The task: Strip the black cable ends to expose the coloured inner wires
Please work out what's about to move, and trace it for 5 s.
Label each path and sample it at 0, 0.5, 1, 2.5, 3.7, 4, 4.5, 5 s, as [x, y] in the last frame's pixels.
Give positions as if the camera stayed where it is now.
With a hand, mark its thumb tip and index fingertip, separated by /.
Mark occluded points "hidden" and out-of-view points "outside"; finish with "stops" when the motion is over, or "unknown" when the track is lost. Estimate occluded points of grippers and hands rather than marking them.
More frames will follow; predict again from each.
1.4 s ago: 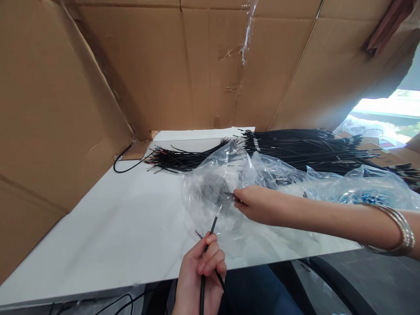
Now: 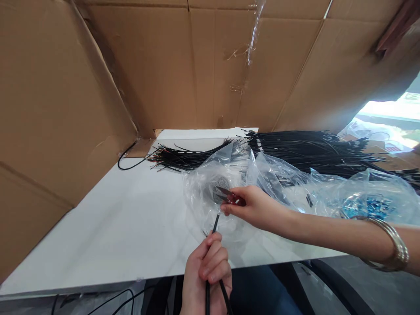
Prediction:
black cable with stripped ends: [208, 277] [211, 269] [208, 271] [203, 282] [221, 262] [220, 266] [218, 263] [173, 273]
small red-handled snips: [230, 198] [234, 184] [235, 179] [233, 218] [234, 200] [247, 191] [282, 209] [315, 208]
left hand: [212, 237]/[205, 244] [212, 229]/[210, 240] [212, 237]/[204, 249] [210, 234]/[199, 244] [220, 225]/[210, 232] [218, 226]/[212, 235] [220, 241]/[219, 262] [219, 263]/[203, 267]
right hand: [223, 210]/[229, 215] [225, 193]/[229, 201] [231, 188]/[242, 192] [229, 233]/[239, 230] [228, 210]/[241, 207] [241, 203]/[248, 203] [280, 224]/[281, 232] [304, 216]/[295, 223]

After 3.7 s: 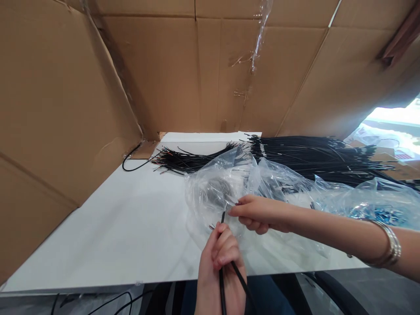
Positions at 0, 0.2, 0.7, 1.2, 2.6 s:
black cable with stripped ends: [221, 270] [221, 273] [219, 271] [174, 279] [167, 179]
small red-handled snips: [236, 206] [249, 197] [285, 217] [320, 218] [277, 259]
left hand: [222, 231]/[212, 238] [220, 232]/[213, 241] [221, 248]/[219, 269] [219, 272]/[203, 274] [178, 179]/[173, 188]
right hand: [230, 215]/[243, 213] [243, 209]/[250, 209] [283, 232]/[284, 241] [307, 226]/[298, 232] [283, 256]/[278, 260]

